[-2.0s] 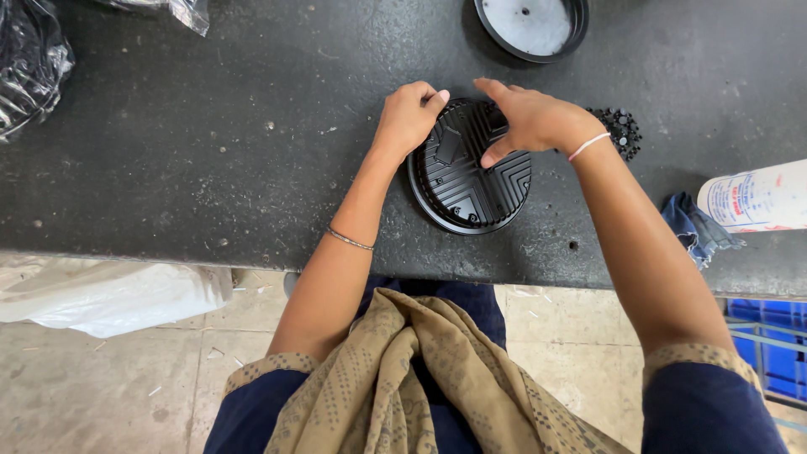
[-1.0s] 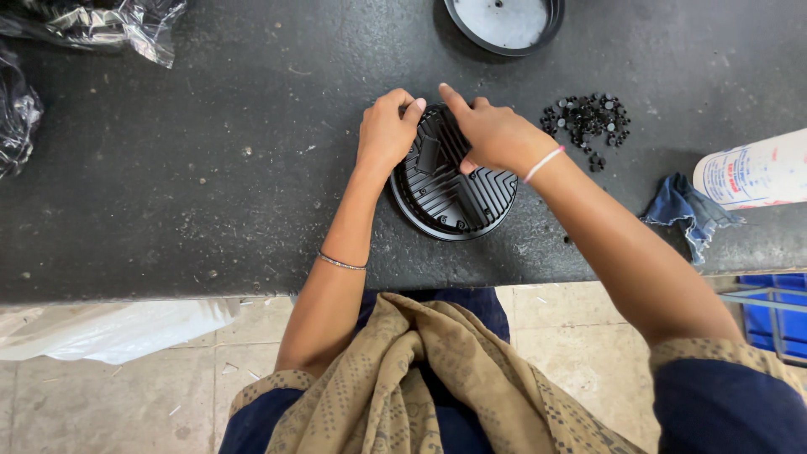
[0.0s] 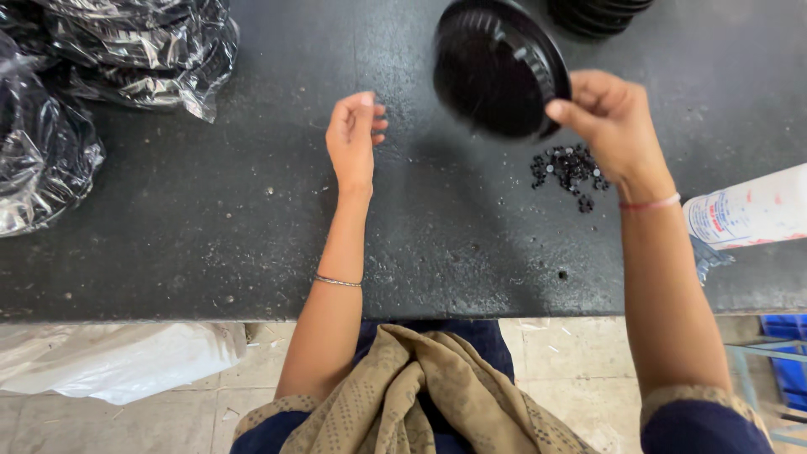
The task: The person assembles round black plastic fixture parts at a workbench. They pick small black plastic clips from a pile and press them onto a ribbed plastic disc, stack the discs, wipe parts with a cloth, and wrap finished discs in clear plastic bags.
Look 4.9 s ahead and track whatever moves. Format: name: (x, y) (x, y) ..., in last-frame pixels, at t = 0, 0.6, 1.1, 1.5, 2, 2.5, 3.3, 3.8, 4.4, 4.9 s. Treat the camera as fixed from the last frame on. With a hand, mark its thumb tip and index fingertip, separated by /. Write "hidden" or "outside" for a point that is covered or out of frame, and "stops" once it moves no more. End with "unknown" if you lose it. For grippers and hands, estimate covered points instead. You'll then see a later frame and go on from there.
black ribbed round housing with silver inside: (501, 69) (497, 54) (490, 60) (491, 59) (500, 15) stops
black ribbed round housing with bluish silver inside: hidden outside outside outside outside outside outside (351, 180) (424, 203) (419, 202)
black round housing with speckled silver inside: hidden hidden hidden hidden hidden hidden hidden (317, 198) (440, 203) (436, 199)
clear plastic bag: hidden outside outside outside outside outside outside (338, 187) (436, 205) (432, 201)
left hand: (368, 101)/(377, 100) (358, 93)/(366, 101) (356, 96)/(366, 103) (356, 96)/(365, 105) (367, 99)/(373, 100) (306, 79)/(283, 72) outside (341, 115)/(315, 84) (433, 199)/(441, 156) (416, 182)/(413, 178)
right hand: (549, 116)/(550, 105) (490, 100)/(488, 90) (484, 110)/(483, 98) (486, 108)/(489, 88) (486, 120)/(486, 118) (465, 98)/(474, 80) (458, 135)/(458, 130) (440, 163)/(445, 125) (454, 203)/(465, 152) (470, 187)/(468, 183)

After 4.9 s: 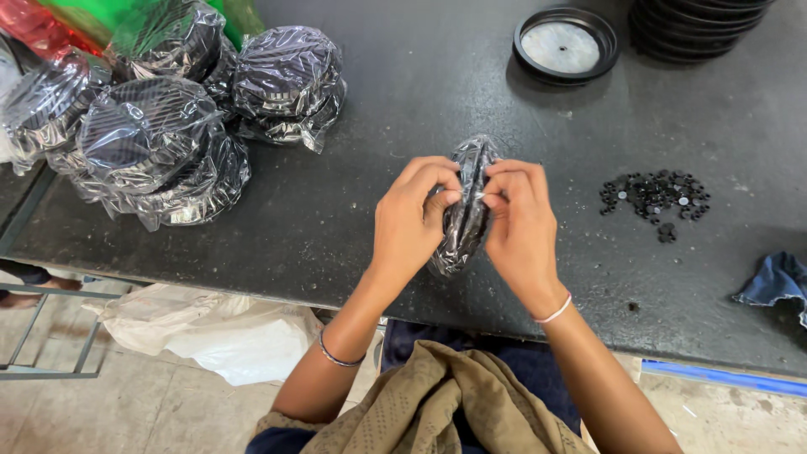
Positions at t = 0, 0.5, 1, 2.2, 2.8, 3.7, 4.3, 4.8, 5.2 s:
black ribbed round housing with bluish silver inside: (455, 208) (450, 226) (447, 242) (508, 221) (528, 212) stops
black round housing with speckled silver inside: (478, 211) hidden hidden (502, 276) (509, 271) (521, 260) stops
clear plastic bag: (464, 206) (466, 220) (448, 240) (401, 241) (433, 263) hidden hidden hidden hidden
left hand: (448, 187)/(445, 184) (431, 175)/(430, 177) (495, 227)/(493, 226) (315, 192)/(324, 197) (404, 268)/(403, 265) (457, 374)/(481, 349) (444, 367)/(463, 341) (448, 362)/(469, 337) (460, 376)/(481, 350)
right hand: (501, 196)/(497, 191) (539, 218)/(537, 216) (501, 282)/(505, 244) (572, 230)/(567, 231) (467, 343)/(483, 282) (599, 304)/(599, 296) (560, 326)/(558, 318) (619, 328)/(625, 318) (605, 329)/(610, 320)

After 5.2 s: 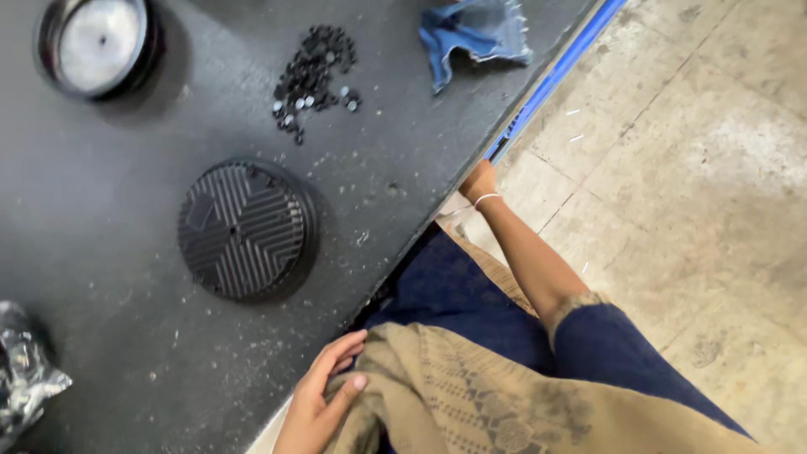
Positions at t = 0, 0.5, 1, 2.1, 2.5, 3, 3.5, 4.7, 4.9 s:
black ribbed round housing with bluish silver inside: (242, 231) (242, 231) (242, 231) (232, 260) (231, 260) (232, 259) (235, 256) (239, 250) (240, 249)
black round housing with speckled silver inside: (309, 235) (309, 235) (309, 235) (283, 309) (278, 311) (271, 315) (268, 317) hidden hidden
small black plastic clip: hidden hidden hidden hidden (302, 136) (315, 144) (303, 143) (216, 250) (221, 259)
left hand: (365, 382)/(362, 339) (359, 372)/(353, 334) (210, 347)/(214, 328) (169, 239)/(175, 229) (169, 242)/(173, 231) (170, 243)/(173, 232) (170, 238)/(175, 229) (173, 233)/(177, 225) (177, 235)/(179, 226)
right hand: (450, 167)/(447, 156) (450, 156)/(446, 131) (611, 57)/(607, 51) (287, 201)/(267, 183) (300, 141)/(293, 133) (311, 146)/(305, 138) (292, 151)/(288, 140) (200, 261)/(178, 250) (207, 251)/(132, 212)

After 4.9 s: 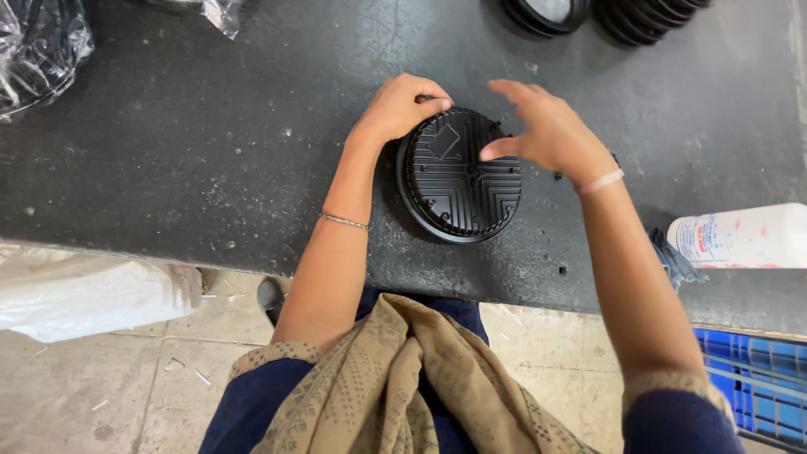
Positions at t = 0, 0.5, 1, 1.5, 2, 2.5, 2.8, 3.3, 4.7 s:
black ribbed round housing with bluish silver inside: (463, 172) (464, 171) (459, 174) (455, 172) (456, 173) (458, 174) (482, 211) (614, 119) (451, 178)
black round housing with speckled silver inside: hidden hidden hidden hidden hidden hidden (508, 175) (508, 175) (511, 58)
small black plastic clip: (473, 169) (473, 173) hidden hidden hidden (465, 174) (490, 209) hidden hidden
left hand: (445, 106)/(445, 102) (445, 104)/(446, 101) (443, 103)/(442, 100) (441, 102)/(439, 101) (440, 105)/(441, 102) (420, 121)/(427, 89) (449, 144)/(452, 92) (427, 34)/(458, 55) (354, 14)/(404, 20)
right hand: (484, 158)/(493, 81) (477, 175)/(468, 96) (467, 175)/(451, 93) (468, 169)/(447, 87) (464, 178)/(467, 88) (543, 202)/(535, 188) (538, 236)/(520, 225) (600, 214)/(611, 202) (494, 210)/(507, 190)

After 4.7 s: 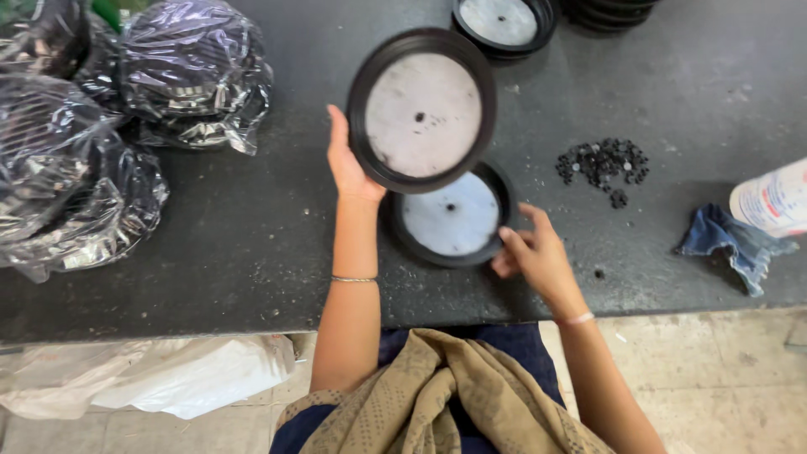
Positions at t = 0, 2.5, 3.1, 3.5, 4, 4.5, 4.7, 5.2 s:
black ribbed round housing with bluish silver inside: (451, 211) (373, 104) stops
black round housing with speckled silver inside: (421, 112) (476, 220) (475, 219) (469, 216) stops
white plastic bottle: (773, 201) outside outside (771, 214) stops
blue denim rag: (734, 242) outside outside outside (606, 237) (522, 212) (514, 192) (514, 189)
left hand: (331, 108)/(374, 96) (448, 164)/(453, 160) (450, 166)/(453, 161) (446, 163)/(454, 154) (458, 165)/(464, 152) (457, 177)/(465, 158) stops
right hand: (504, 229)/(517, 206) outside outside outside (622, 207)/(620, 201) (538, 224)/(523, 214) (538, 201)/(522, 196) (538, 196)/(522, 190)

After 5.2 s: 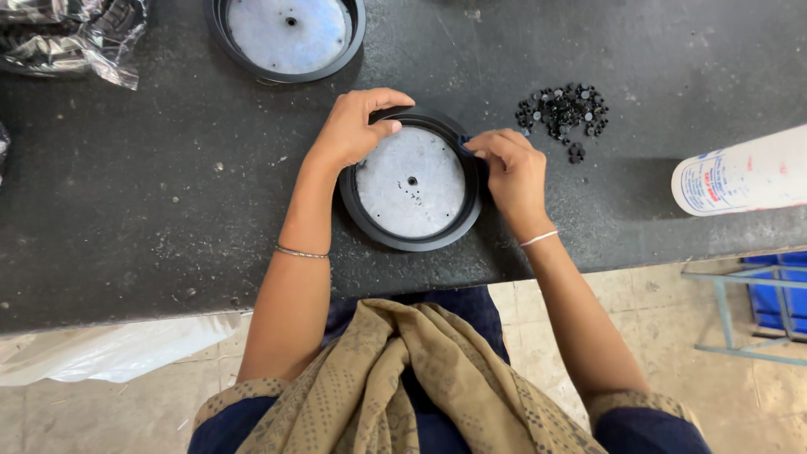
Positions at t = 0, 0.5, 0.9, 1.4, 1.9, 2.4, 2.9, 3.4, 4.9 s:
black ribbed round housing with bluish silver inside: (288, 24) (288, 24) (288, 24) (288, 24) (288, 24) (288, 24) (288, 24) (290, 18) (335, 220)
blue denim rag: (465, 145) (472, 205) (440, 119) (429, 248) (473, 151) (355, 147) (489, 232) (439, 298) (401, 232)
left hand: (399, 128)/(408, 102) (400, 127)/(411, 101) (400, 129)/(400, 62) (406, 122)/(390, 49) (350, 57)/(369, 50) (342, 47)/(368, 50) (344, 55)/(372, 57) (282, 33)/(281, 31) (394, 258)/(378, 228)
right hand: (492, 153)/(475, 146) (498, 211)/(477, 201) (458, 116)/(442, 117) (456, 258)/(434, 247) (467, 115)/(465, 104) (374, 154)/(352, 149) (514, 242)/(481, 232) (432, 293)/(418, 266) (419, 235)/(404, 224)

